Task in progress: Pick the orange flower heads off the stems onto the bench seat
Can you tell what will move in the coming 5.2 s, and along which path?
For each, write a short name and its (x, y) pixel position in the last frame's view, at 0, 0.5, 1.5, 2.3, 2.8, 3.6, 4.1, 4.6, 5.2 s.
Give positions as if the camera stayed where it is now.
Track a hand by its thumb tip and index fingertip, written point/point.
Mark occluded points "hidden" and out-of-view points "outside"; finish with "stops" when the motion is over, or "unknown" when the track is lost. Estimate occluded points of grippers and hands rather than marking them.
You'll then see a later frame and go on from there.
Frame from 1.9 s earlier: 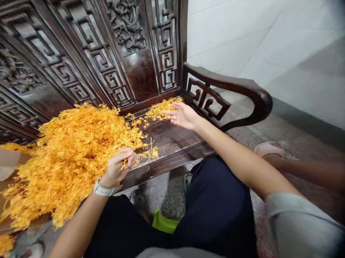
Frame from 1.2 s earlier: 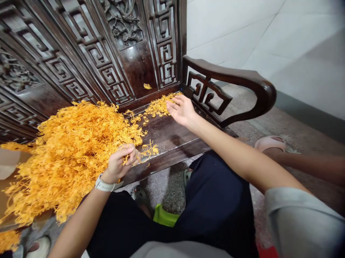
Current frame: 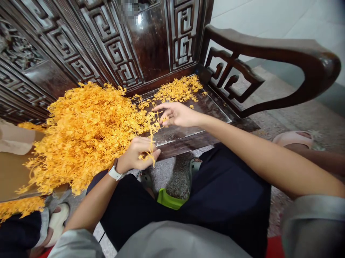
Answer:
orange branching flower stem: (151, 142) (171, 156) (168, 135) (170, 155) (174, 153) (174, 154) (180, 158) (195, 201) (184, 177)
small orange flower head: hidden hidden hidden (187, 88) (167, 52) hidden hidden hidden hidden
left hand: (161, 155)/(147, 162) (166, 175)/(159, 177) (172, 149)/(164, 155) (180, 165)/(164, 175) (185, 165)/(173, 173) (173, 165)/(165, 166) (182, 174)/(173, 179) (185, 208)/(173, 208) (178, 187)/(172, 186)
right hand: (162, 127)/(153, 113) (186, 106)/(179, 102) (158, 105)/(156, 117) (174, 80)/(182, 86) (188, 71)/(182, 84) (168, 145)/(164, 142) (163, 101)/(171, 112) unknown

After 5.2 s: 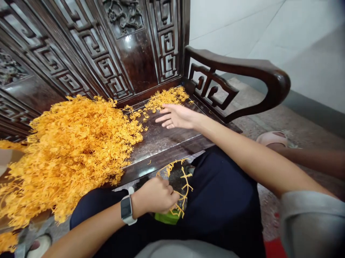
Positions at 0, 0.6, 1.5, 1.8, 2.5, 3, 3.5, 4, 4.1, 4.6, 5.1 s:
orange branching flower stem: (180, 186) (170, 173) (167, 166) (169, 167) (165, 163) (154, 160) (130, 146) (132, 147) (132, 147) (133, 146) (131, 150)
small orange flower head: hidden hidden (171, 140) (149, 67) hidden hidden hidden hidden hidden hidden hidden
small orange flower head: hidden hidden hidden hidden hidden hidden (176, 141) (161, 121) (166, 132) (161, 70) hidden
left hand: (174, 197)/(167, 197) (168, 182)/(161, 182) (166, 180)/(158, 183) (167, 180)/(160, 183) (163, 173)/(157, 176) (166, 177)/(155, 191) (125, 140)/(134, 139) (125, 136)/(139, 134) (125, 136)/(139, 132) (126, 137)/(140, 134) (116, 132)/(132, 129)
right hand: (162, 100)/(158, 110) (150, 154)/(152, 153) (175, 148)/(173, 144) (172, 91)/(171, 91) (153, 152)/(155, 150) (165, 92)/(167, 102) (177, 147)/(174, 144) (161, 126)/(164, 128) (165, 140)/(168, 137) (157, 110)/(158, 115) (147, 164)/(143, 156)

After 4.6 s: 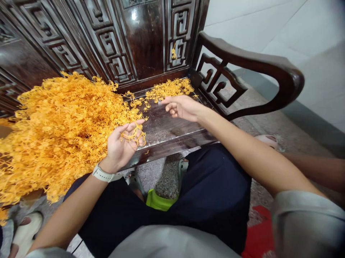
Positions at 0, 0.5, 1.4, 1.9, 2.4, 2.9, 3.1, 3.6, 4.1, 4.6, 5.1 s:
orange sprig with many flower heads: hidden hidden hidden hidden hidden (106, 105) (93, 96) (11, 126) (49, 125) (125, 123) (141, 126)
left hand: (128, 124)/(143, 123) (118, 118)/(136, 116) (120, 117)/(127, 115) (134, 131)/(130, 127) (121, 116)/(120, 119) (96, 94)/(98, 103) (67, 87)/(85, 95) outside unknown
right hand: (163, 99)/(163, 105) (147, 154)/(143, 146) unknown

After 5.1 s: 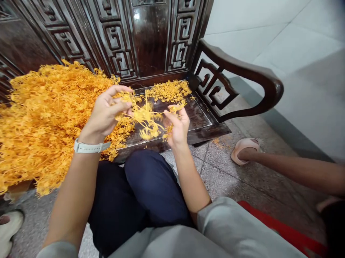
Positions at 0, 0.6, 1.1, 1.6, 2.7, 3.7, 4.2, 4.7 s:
orange sprig with many flower heads: (147, 117) (136, 103) (156, 104) (162, 121) (180, 138) (157, 127) (169, 136) (150, 128)
left hand: (133, 102)/(130, 91) (114, 74)/(108, 61) (148, 84)/(146, 71) (155, 90)/(154, 80) (177, 135)/(164, 145) (166, 112)/(162, 124) (173, 128)/(162, 139) (158, 117)/(154, 128)
right hand: (165, 111)/(171, 109) (157, 126)/(153, 137) (168, 112)/(168, 106) (170, 117)/(168, 124) (207, 101)/(201, 111) (172, 98)/(165, 106) (203, 85)/(203, 96) (185, 99)/(183, 109)

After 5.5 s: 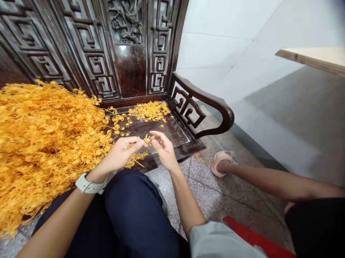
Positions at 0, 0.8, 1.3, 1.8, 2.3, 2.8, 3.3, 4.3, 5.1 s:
orange sprig with many flower heads: (137, 152) (125, 150) (136, 153) (132, 150) (131, 159) (135, 152) (120, 142) (126, 145) (125, 147)
small orange flower head: (147, 140) (166, 92) hidden hidden hidden hidden hidden hidden hidden
left hand: (147, 143)/(146, 150) (133, 130)/(133, 135) (138, 133)/(147, 132) (144, 141)/(140, 142) (136, 150)/(133, 148) (138, 147)/(133, 144) (118, 121)/(113, 123) (135, 134)/(120, 125) (136, 140)/(131, 131)
right hand: (150, 141)/(150, 135) (154, 123)/(142, 129) (139, 144)/(146, 139) (150, 141)/(152, 141) (144, 152)/(144, 156) (141, 165)/(135, 174) (164, 202)/(154, 181) (138, 141)/(138, 140) (136, 141)/(137, 152)

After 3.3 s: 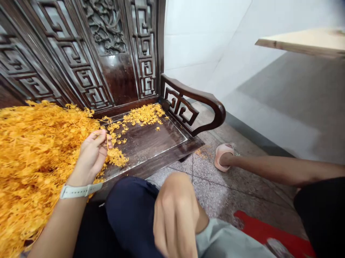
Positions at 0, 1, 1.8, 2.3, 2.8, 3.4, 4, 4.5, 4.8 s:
orange sprig with many flower heads: (114, 153) (119, 155) (117, 158) (120, 158) (112, 154) (125, 152) (118, 160) (113, 155) (120, 154)
small orange flower head: hidden hidden hidden hidden hidden (132, 146) (112, 202) (127, 90) hidden
left hand: (109, 132)/(105, 135) (125, 144)/(110, 137) (127, 149)/(122, 141) (123, 144)/(125, 141) (117, 137)/(112, 134) (124, 139)/(124, 137) (116, 139)/(113, 144) (105, 133)/(104, 138) (110, 134)/(110, 138)
right hand: (159, 209)/(149, 188) (130, 149)/(130, 148) (128, 150)/(132, 160) (126, 179)/(129, 190) (143, 119)/(137, 130) (126, 155)/(135, 137) (114, 195)/(113, 205) (143, 129)/(125, 140) (132, 154)/(136, 142)

